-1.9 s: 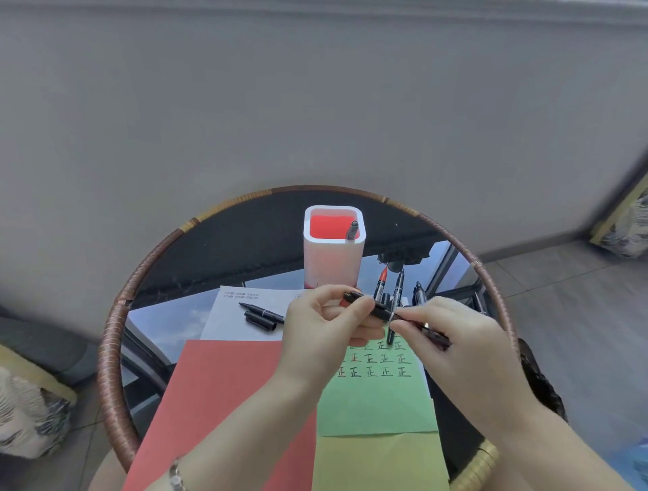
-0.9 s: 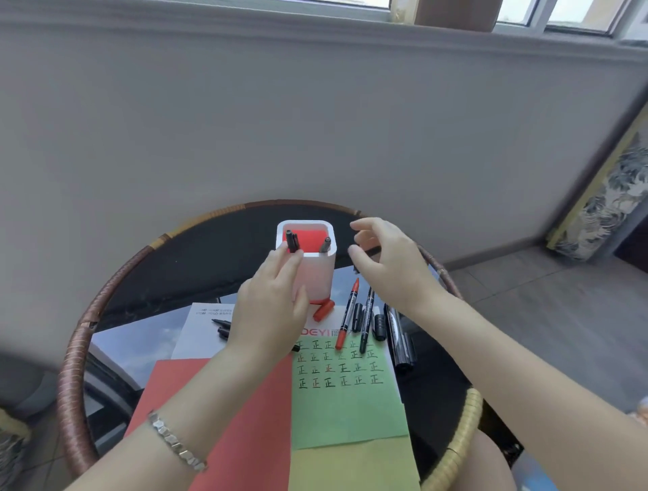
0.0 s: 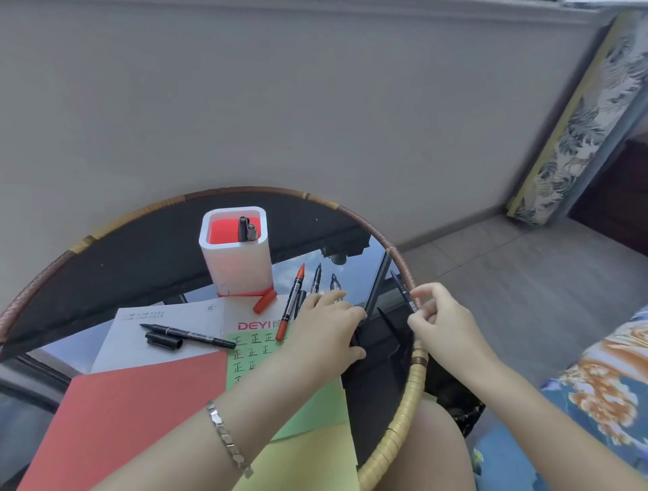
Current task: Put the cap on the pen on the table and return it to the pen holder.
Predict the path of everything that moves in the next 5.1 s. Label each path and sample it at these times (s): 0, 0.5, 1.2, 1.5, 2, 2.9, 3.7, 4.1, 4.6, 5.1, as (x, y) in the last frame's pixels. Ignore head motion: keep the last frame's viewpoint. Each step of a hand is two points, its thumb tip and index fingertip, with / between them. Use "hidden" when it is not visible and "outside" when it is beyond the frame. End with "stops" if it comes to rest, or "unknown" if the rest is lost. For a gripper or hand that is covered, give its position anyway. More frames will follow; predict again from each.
slim black pen: (410, 302) (362, 312) (304, 329) (307, 329) (279, 327) (211, 240) stops
slim black pen cap: (272, 299) (262, 295) (243, 295) (276, 310) (262, 299) hidden hidden hidden hidden hidden
thick black marker: (336, 285) (336, 285) (336, 285) (336, 285) (336, 285) (384, 307) (362, 314) (312, 326) (303, 333) (296, 332)
thick black marker cap: (319, 311) (319, 311) (319, 311) (319, 311) (319, 311) (319, 311) (263, 282) (256, 305) (265, 314) (257, 311)
left hand: (365, 339)/(365, 300) (244, 273)/(266, 290) (222, 282)/(249, 284) (265, 295)/(272, 299) (252, 288)/(262, 286) (264, 263)/(273, 239) (265, 259)/(272, 261) (253, 281)/(263, 290) (262, 290)/(263, 294) (270, 306)/(277, 286)
right hand: (415, 311)/(406, 291) (354, 317)/(353, 305) (299, 337)/(292, 329) (297, 337)/(293, 321) (269, 330)/(271, 344) (378, 314)/(363, 292) (358, 323)/(348, 304) (304, 338)/(306, 321) (298, 349)/(300, 318) (293, 344)/(292, 318)

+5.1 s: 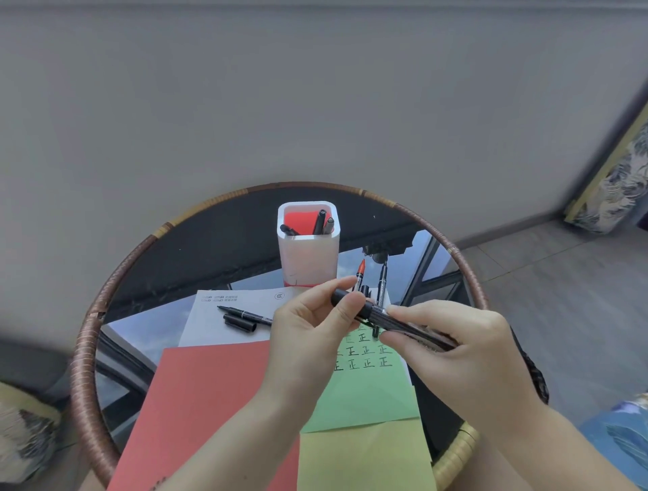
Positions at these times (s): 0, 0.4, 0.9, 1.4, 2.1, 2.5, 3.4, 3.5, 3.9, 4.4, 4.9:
thick black marker: (399, 324) (408, 346) (548, 329) hidden hidden hidden hidden hidden hidden hidden hidden
thick black marker cap: (349, 302) (366, 299) (529, 310) hidden hidden hidden hidden hidden hidden hidden hidden
slim black pen: (381, 294) (381, 294) (381, 294) (381, 294) (416, 299) (427, 297) (404, 337) (400, 342) (398, 343) (400, 329) (407, 322)
slim black pen cap: (366, 293) (366, 300) (366, 307) (366, 314) (371, 290) (356, 296) (322, 303) (327, 298) (330, 297) (331, 285) (327, 284)
left hand: (362, 297)/(365, 279) (382, 290)/(387, 275) (380, 318)/(380, 284) (358, 293)/(370, 284) (366, 301)/(356, 307) (359, 303)/(367, 292) (323, 292)/(322, 278) (325, 286)/(320, 277) (327, 281)/(315, 275) (328, 270)/(318, 276) (319, 272)/(328, 270)
right hand: (382, 336)/(379, 311) (377, 338)/(363, 327) (535, 309)/(539, 281) (397, 301)/(375, 284) (413, 307)/(413, 307) (431, 310)/(422, 290) (401, 349)/(398, 339) (397, 355)/(392, 343) (396, 359)/(389, 349) (399, 340)/(389, 326) (405, 338)/(398, 324)

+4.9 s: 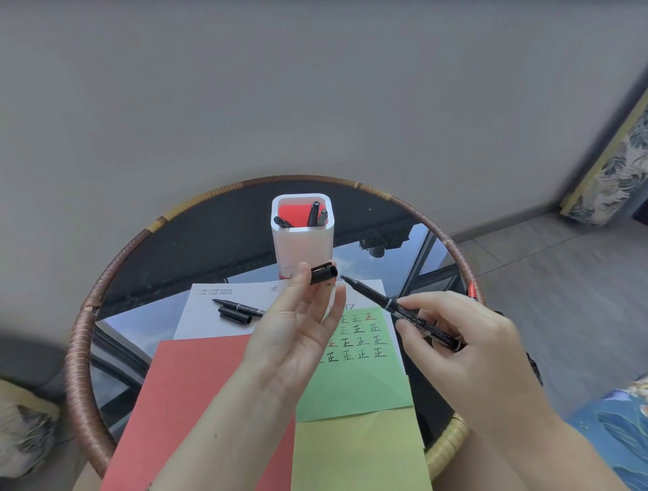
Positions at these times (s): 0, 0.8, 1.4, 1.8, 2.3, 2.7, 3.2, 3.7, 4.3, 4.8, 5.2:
slim black pen: (399, 311) (396, 315) (362, 308) (317, 221) (298, 219) stops
slim black pen cap: (320, 274) (356, 293) (335, 295) (288, 210) hidden hidden hidden hidden hidden hidden hidden
red pen: (473, 292) (473, 292) (476, 313) (418, 297) (410, 302) (416, 321) (418, 320) (387, 335) (375, 326) (359, 318) (330, 307)
red pen cap: (327, 284) (327, 284) (327, 284) (327, 284) (327, 284) (324, 284) (319, 284) (308, 311) (325, 312) (318, 305) (286, 295)
left hand: (313, 263)/(322, 261) (358, 288)/(345, 281) (342, 283)/(331, 280) (294, 199)/(281, 188) (302, 220)/(299, 184) (336, 314)/(333, 295) (321, 277)/(336, 275) (306, 296)/(313, 300) (333, 296)/(341, 307) (344, 287)/(342, 303) (301, 289)/(313, 295)
right hand: (398, 327)/(391, 313) (385, 322)/(379, 314) (447, 313)/(446, 300) (419, 304)/(405, 278) (413, 309)/(396, 291) (415, 330)/(402, 312) (417, 331)/(407, 323) (381, 351)/(377, 328) (368, 331)/(355, 317) (360, 323)/(355, 325) (331, 315)/(324, 311)

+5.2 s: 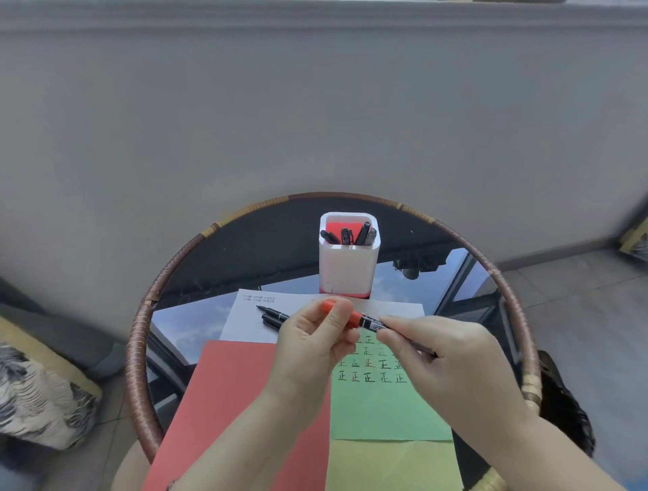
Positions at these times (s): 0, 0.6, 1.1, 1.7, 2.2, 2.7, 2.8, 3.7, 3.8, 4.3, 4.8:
red pen: (381, 327) (277, 207) (330, 223) (329, 228) (329, 228) (329, 228) (329, 228) (329, 228) (329, 228) (329, 228) hidden
red pen cap: (342, 311) (239, 191) hidden hidden hidden hidden hidden hidden hidden hidden hidden
slim black pen: (274, 314) (308, 316) (395, 329) (394, 347) (408, 345) (418, 350) (420, 353) (422, 352) (417, 343) (311, 260) (340, 219)
slim black pen cap: (271, 323) (271, 323) (271, 323) (278, 314) (316, 318) (329, 331) (334, 333) (373, 336) (377, 327) (268, 247) (331, 201)
left hand: (351, 306)/(362, 313) (265, 184)/(266, 175) (327, 222)/(324, 196) (282, 311)/(292, 294) (327, 306)/(333, 306) (341, 320)/(345, 326) (348, 325)/(353, 329) (394, 341)/(394, 339) (407, 343)/(398, 327) (285, 240)/(283, 222) (341, 203)/(342, 190)
right hand: (379, 335)/(370, 330) (324, 318)/(313, 302) (409, 342)/(397, 334) (396, 361)/(397, 355) (410, 361)/(408, 347) (424, 367)/(418, 356) (426, 370)/(418, 363) (416, 364)/(411, 342) (413, 355)/(418, 355) (364, 315)/(379, 253) (354, 252)/(363, 209)

